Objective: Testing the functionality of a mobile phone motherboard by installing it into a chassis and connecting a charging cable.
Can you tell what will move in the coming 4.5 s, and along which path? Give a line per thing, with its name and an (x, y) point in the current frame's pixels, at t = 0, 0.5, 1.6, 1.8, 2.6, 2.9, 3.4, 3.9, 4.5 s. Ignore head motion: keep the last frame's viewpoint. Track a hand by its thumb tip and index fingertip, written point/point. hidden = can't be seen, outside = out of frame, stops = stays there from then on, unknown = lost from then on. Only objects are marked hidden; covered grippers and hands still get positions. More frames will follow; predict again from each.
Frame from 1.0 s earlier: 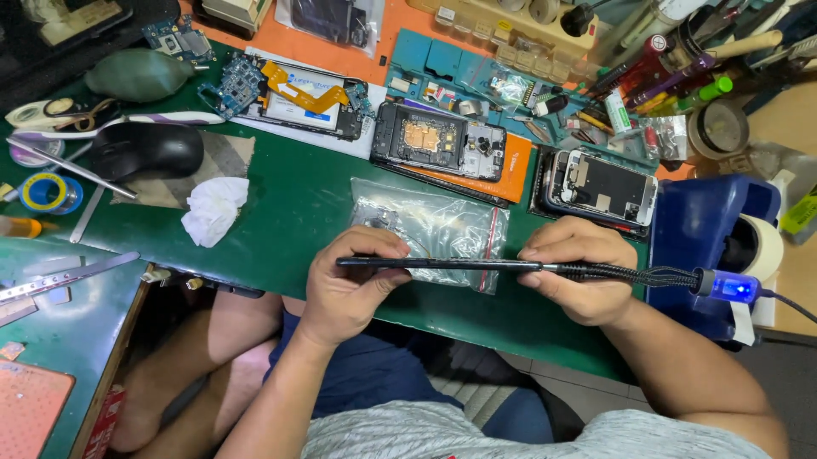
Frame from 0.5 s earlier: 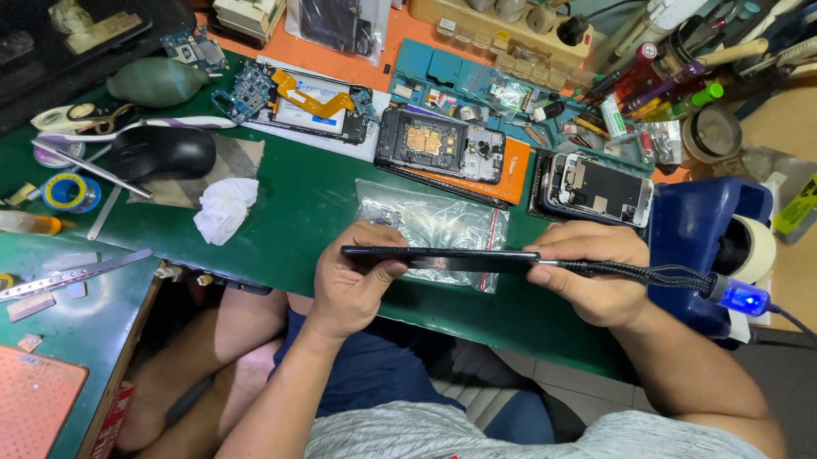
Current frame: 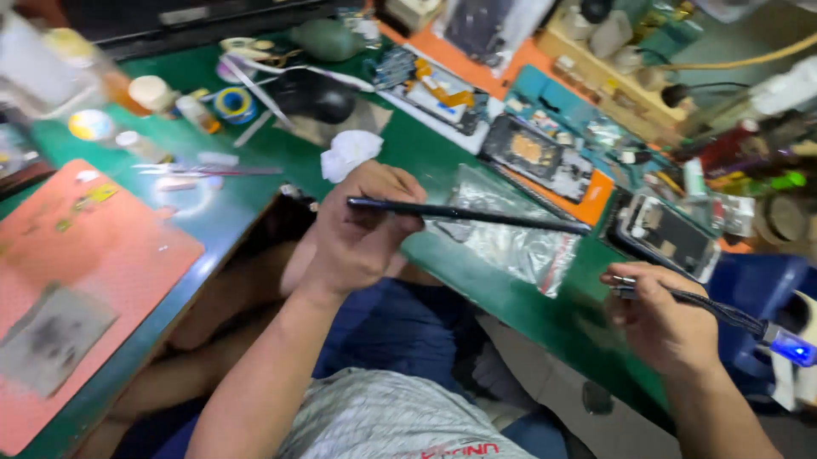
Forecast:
black phone with exposed motherboard: (466, 215) (304, 327) (318, 278) (320, 279) (309, 284) (312, 282) (321, 284) (283, 281) (295, 281)
black braided multi-head charging cable: (709, 306) (599, 301) stops
left hand: (413, 217)/(402, 209) (247, 355)/(260, 342) (278, 290)/(331, 244) (287, 294)/(332, 247) (263, 296)/(347, 254) (255, 300)/(348, 255) (274, 300)/(362, 255) (208, 303)/(328, 230) (249, 319)/(327, 237)
right hand: (650, 276)/(626, 264) (523, 351)/(493, 333) (300, 271)/(303, 258) (300, 270)/(301, 261) (319, 260)/(330, 250) (315, 257)/(318, 259) (338, 266)/(335, 258) (320, 260)/(322, 248) (317, 267)/(306, 247)

